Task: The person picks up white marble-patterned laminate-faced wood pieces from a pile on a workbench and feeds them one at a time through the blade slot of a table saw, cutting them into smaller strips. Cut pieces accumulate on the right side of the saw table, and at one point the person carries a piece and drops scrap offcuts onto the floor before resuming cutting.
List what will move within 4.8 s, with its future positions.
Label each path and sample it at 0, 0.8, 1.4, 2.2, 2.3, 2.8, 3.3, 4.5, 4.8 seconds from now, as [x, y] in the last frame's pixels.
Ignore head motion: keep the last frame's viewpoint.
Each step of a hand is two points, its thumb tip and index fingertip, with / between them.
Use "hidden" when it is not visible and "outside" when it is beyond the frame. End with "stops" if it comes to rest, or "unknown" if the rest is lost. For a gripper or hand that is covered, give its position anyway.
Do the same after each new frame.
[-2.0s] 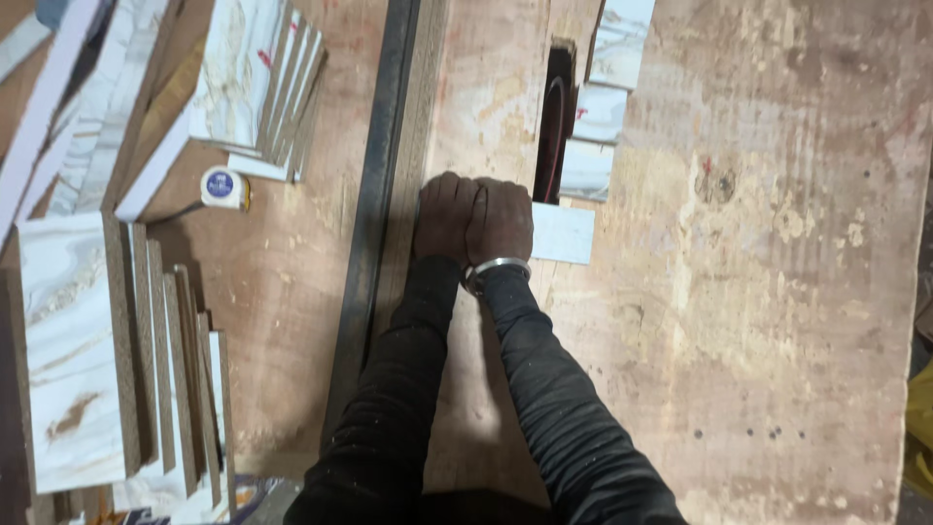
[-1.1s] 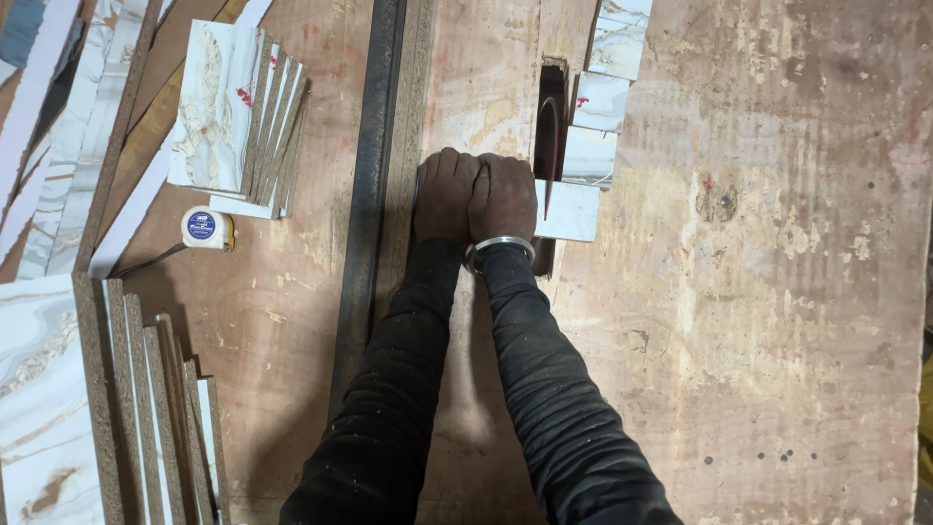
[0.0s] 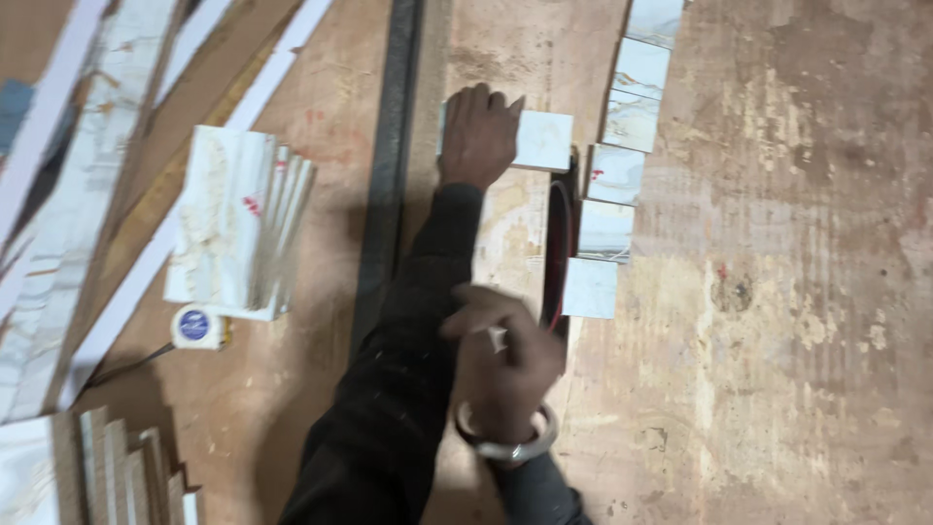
white marble-patterned board: [506, 137] [222, 200] [204, 215] stops
white marble board with brown blotch: [26, 478] [26, 478] [37, 483] [494, 388] [494, 386] [499, 375] [502, 404] [507, 317] [507, 295]
left hand: [521, 102]/[499, 112] [187, 126]/[148, 158] [127, 454]/outside [494, 379]/[505, 345] [493, 382]/[507, 346] [495, 374]/[501, 336] [375, 356]/[364, 323] [378, 334]/[369, 328] [379, 335]/[371, 331]
right hand: [484, 307]/[469, 314] [305, 308]/[293, 301] [280, 504]/[276, 479] [476, 421]/[512, 368] [479, 424]/[514, 363] [482, 381]/[503, 344] [443, 404]/[474, 366] [447, 302]/[465, 284] [450, 280]/[468, 261]

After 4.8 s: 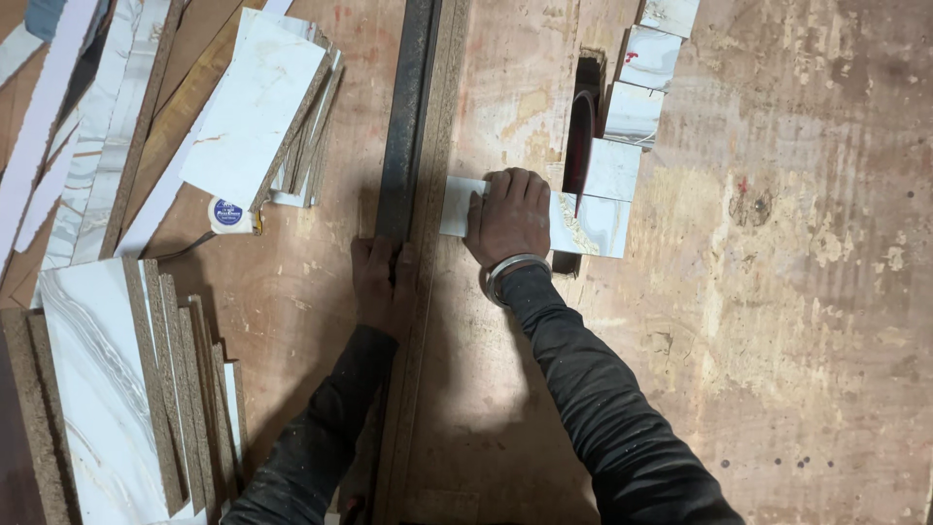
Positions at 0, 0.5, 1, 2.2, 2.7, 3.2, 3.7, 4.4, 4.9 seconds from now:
white marble board with brown blotch: [531, 216] [524, 94] outside [238, 112] stops
dark brown laminate board: [23, 423] [23, 423] [23, 423] [22, 423] [89, 334] [533, 324] [526, 314] [537, 226] [526, 120]
left hand: [407, 248]/[399, 247] [408, 253]/[400, 245] [417, 243]/[412, 234] [448, 225]/[439, 199] [450, 241]/[440, 214] [424, 228]/[409, 226] [428, 233]/[414, 244] [416, 254]/[406, 237] [417, 252]/[408, 241]
right hand: [476, 198]/[493, 181] [492, 78]/[512, 64] outside [36, 493]/outside [75, 424]/[37, 260] [489, 313]/[511, 290] [468, 290]/[485, 280] [483, 197]/[497, 192] [495, 85]/[511, 80]

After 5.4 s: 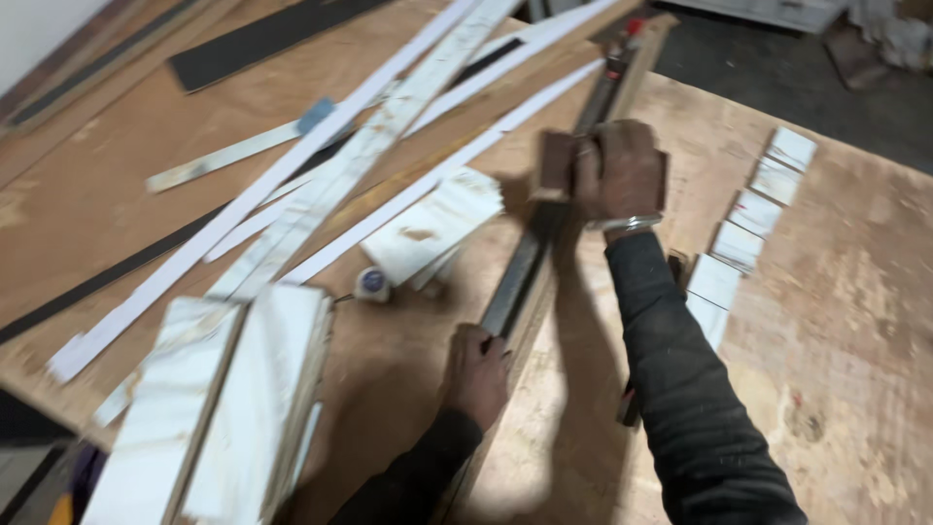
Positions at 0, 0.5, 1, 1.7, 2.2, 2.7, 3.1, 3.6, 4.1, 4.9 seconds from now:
dark brown laminate board: [601, 172] [413, 220] [423, 220] stops
white marble board with grey streaks: [262, 401] [262, 401] [261, 391] [581, 445] [587, 468] [578, 453] [596, 390] [609, 296] [634, 234] [563, 330]
left hand: [505, 360]/[500, 349] [505, 368]/[506, 356] [516, 349]/[505, 321] [514, 368]/[501, 344] [507, 357]/[499, 351] [506, 359]/[495, 357] [498, 366]/[493, 349] [499, 368]/[494, 354] [507, 365]/[502, 361] [511, 359]/[500, 344]
right hand: [580, 145]/[591, 138] [398, 208]/[389, 185] [299, 473]/[197, 402] [507, 475]/[572, 401] [551, 439]/[580, 429] [543, 421]/[559, 409] [569, 356]/[580, 352] [605, 268]/[618, 265] [625, 209]/[636, 202] [530, 379]/[527, 299]

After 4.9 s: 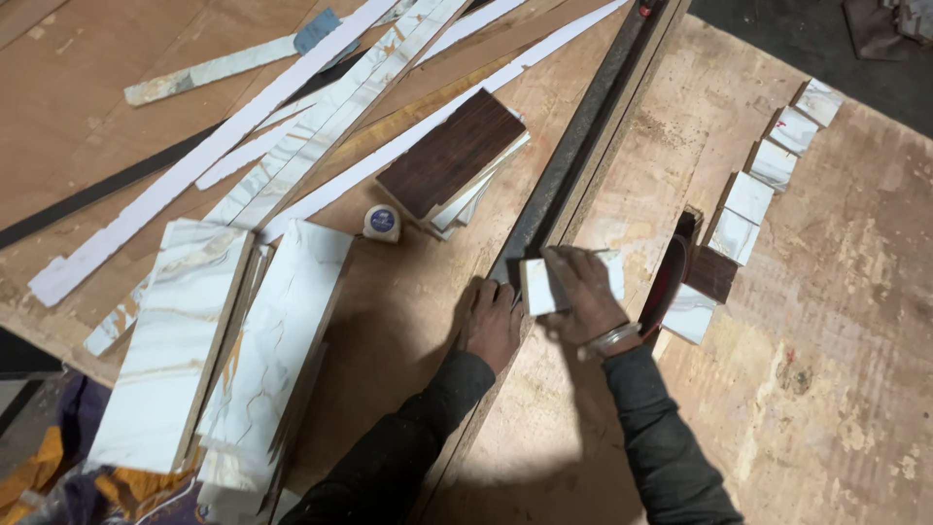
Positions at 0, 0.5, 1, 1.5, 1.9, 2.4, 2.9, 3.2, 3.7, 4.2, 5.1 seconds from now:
white marble board with grey streaks: [573, 281] [496, 136] [473, 152] [478, 158] [485, 154] [499, 167] [418, 283] outside outside outside outside
stack of cut laminate boards: [458, 168] [458, 168] [458, 168] [476, 160] [482, 156] [497, 175] [417, 310] outside outside outside outside
left hand: [521, 307]/[509, 292] [522, 302]/[508, 293] [393, 208]/[401, 197] [385, 198]/[418, 184] [393, 197]/[418, 188] [372, 193]/[390, 187] [194, 375]/[276, 295] outside outside outside outside
right hand: [541, 327]/[545, 247] [473, 209]/[416, 116] [539, 35]/[540, 68] [506, 75]/[487, 100] [515, 74]/[486, 97] [546, 72]/[494, 127] [507, 218]/[439, 227] [196, 468]/[167, 419] outside outside outside

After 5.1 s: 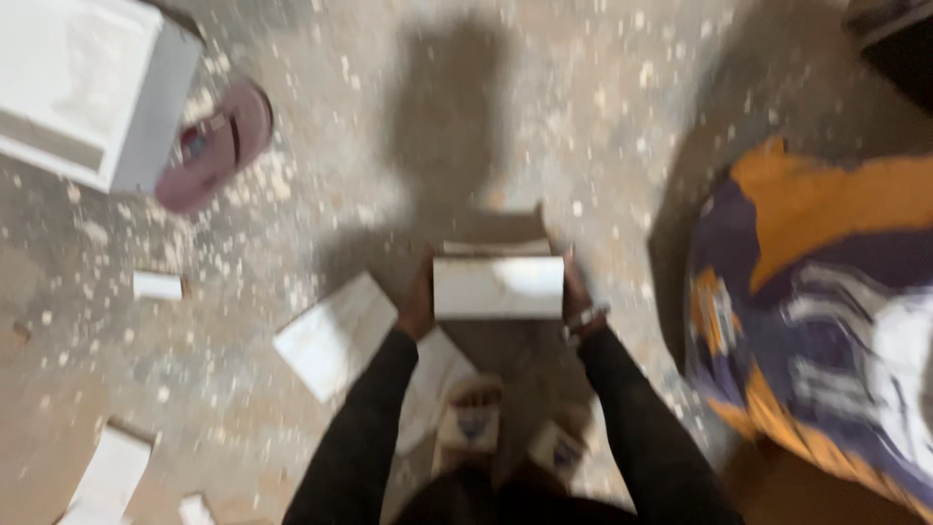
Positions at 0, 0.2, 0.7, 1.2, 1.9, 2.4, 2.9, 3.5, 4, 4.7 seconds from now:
left hand: [458, 229]/[479, 224] [374, 267]/[399, 265] unknown
right hand: [573, 231]/[529, 239] [646, 257]/[591, 260] unknown

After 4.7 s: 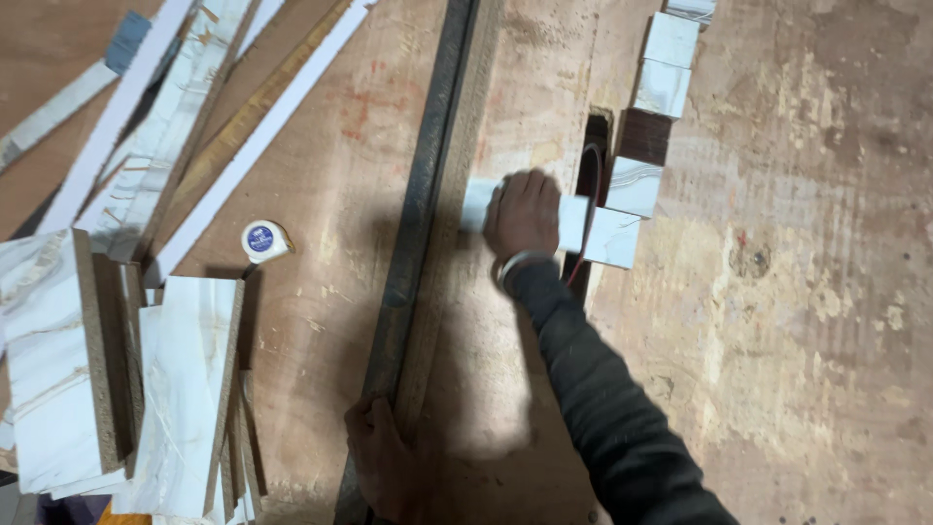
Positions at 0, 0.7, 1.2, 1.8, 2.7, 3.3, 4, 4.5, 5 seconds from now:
white marble board with thin veins: [528, 214] [472, 100] [344, 314] [319, 163] [331, 169] stops
white marble board with gold veins: [187, 394] [187, 394] [187, 394] [187, 394] [510, 367] [526, 330] [535, 296] [539, 246] [544, 130]
left hand: [426, 419]/[383, 399] [429, 389]/[391, 370] [426, 389]/[405, 369] [427, 388]/[411, 381] [433, 373]/[389, 362] [426, 391]/[386, 385] [426, 403]/[382, 393] [425, 411]/[379, 401] [429, 390]/[389, 382]
right hand: [498, 191]/[512, 185] [454, 68]/[454, 63] [301, 336]/[288, 309] [285, 174]/[230, 125] [465, 384]/[499, 313] [500, 307]/[511, 295] [490, 273]/[501, 259] [500, 224]/[511, 214] [528, 96]/[543, 99]

